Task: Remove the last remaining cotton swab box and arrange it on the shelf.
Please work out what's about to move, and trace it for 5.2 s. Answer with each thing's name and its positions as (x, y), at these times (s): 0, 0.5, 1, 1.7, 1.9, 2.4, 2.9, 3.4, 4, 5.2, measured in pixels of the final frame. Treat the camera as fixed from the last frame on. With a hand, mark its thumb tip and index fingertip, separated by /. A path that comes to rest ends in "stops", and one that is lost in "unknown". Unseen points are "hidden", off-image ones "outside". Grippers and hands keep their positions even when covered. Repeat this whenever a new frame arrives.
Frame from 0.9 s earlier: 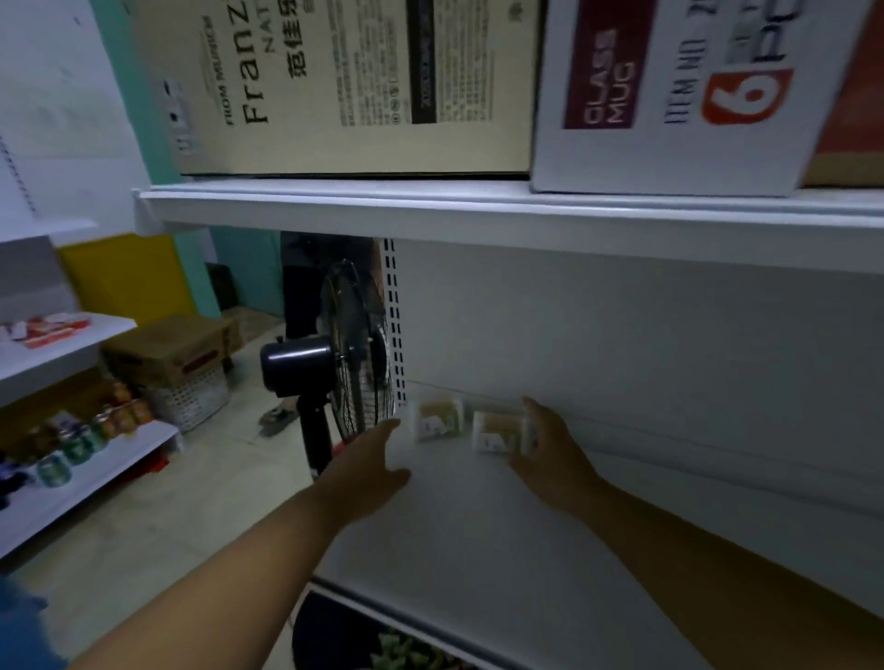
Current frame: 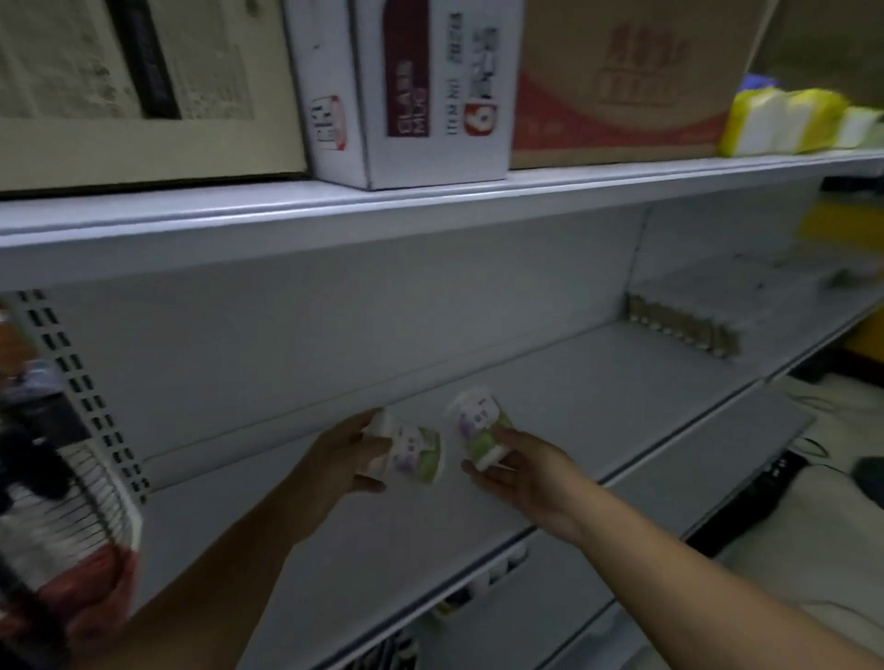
heart-shaped cotton swab box with purple and green label: (406, 452) (783, 434) outside outside outside (862, 287) (842, 278) (837, 280) stops
heart-shaped cotton swab box with purple and green label: (479, 426) (826, 428) outside outside outside outside (852, 275) stops
left hand: (397, 441)/(394, 417) (796, 498)/(755, 396) outside outside outside (869, 300)/(857, 275) (846, 290)/(823, 263) (843, 288)/(814, 266) (882, 303)/(868, 276) (769, 332)/(721, 290)
right hand: (487, 431)/(477, 436) (853, 433)/(787, 431) outside outside outside (881, 290)/outside (850, 286)/(855, 271) (848, 288)/(860, 290) outside (764, 355)/(715, 296)

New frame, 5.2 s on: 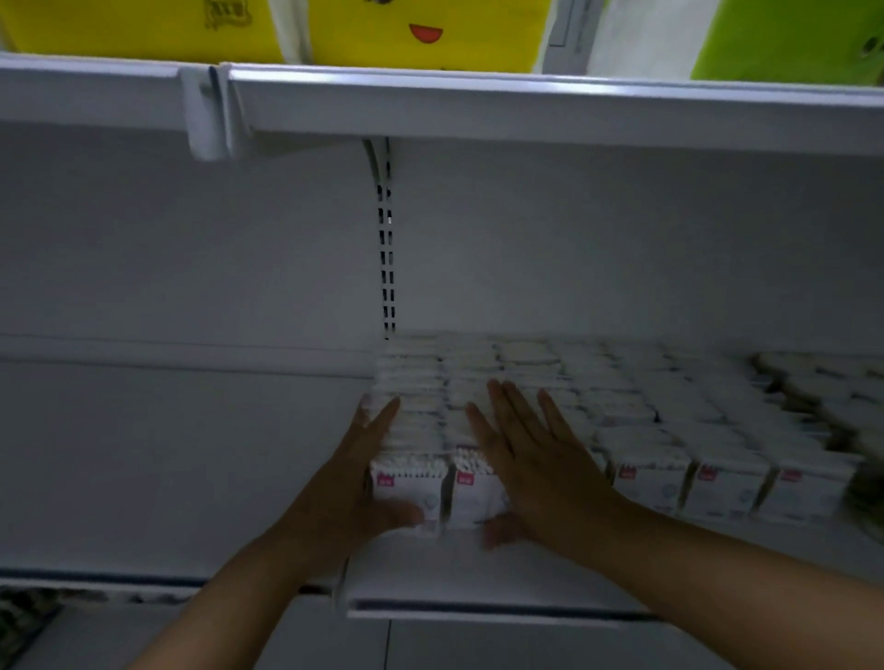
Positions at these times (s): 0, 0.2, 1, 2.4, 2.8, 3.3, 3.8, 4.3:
left hand: (434, 522)/(400, 393) (438, 526)/(366, 379) (577, 470)/(570, 374) (762, 501)/(734, 377) outside outside outside outside
right hand: (485, 563)/(482, 405) (522, 520)/(537, 373) (608, 489)/(591, 377) (838, 496)/(791, 352) outside outside outside outside

